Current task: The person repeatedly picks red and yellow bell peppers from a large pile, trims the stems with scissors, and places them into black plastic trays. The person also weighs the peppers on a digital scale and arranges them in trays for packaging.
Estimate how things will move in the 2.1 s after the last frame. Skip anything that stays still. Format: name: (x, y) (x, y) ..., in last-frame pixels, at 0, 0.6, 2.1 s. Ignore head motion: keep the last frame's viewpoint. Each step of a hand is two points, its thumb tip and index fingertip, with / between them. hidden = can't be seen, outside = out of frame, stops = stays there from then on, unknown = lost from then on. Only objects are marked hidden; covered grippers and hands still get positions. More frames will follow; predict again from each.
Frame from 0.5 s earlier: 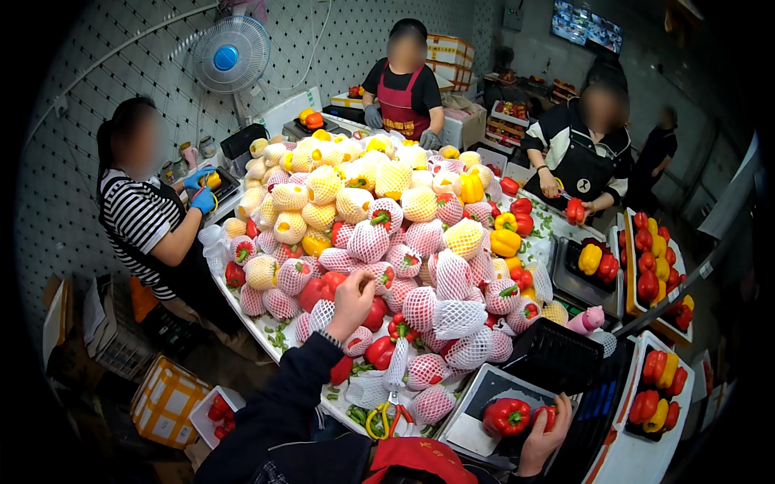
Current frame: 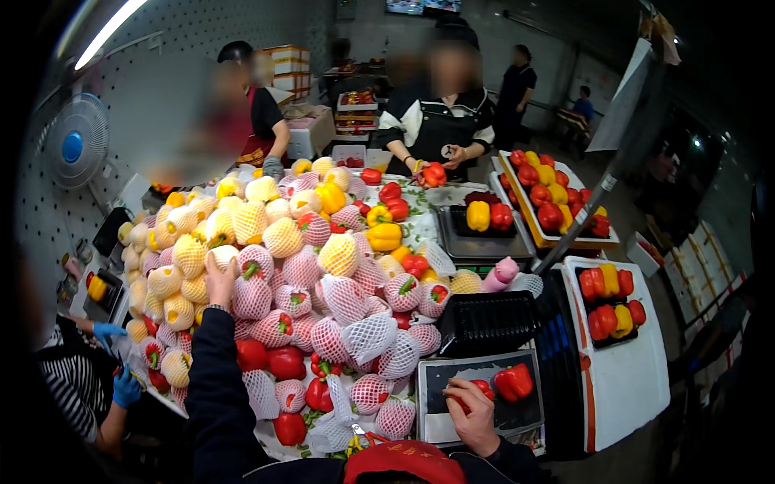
yellow bell pepper in foam net: (223, 259) (221, 256) outside
red bell pepper: (476, 393) (473, 397) (515, 429)
left hand: (234, 262)/(209, 250) (211, 252)/(212, 246) outside/(545, 466)
right hand: (449, 402)/(449, 392) (461, 404)/(459, 397) outside/(541, 482)

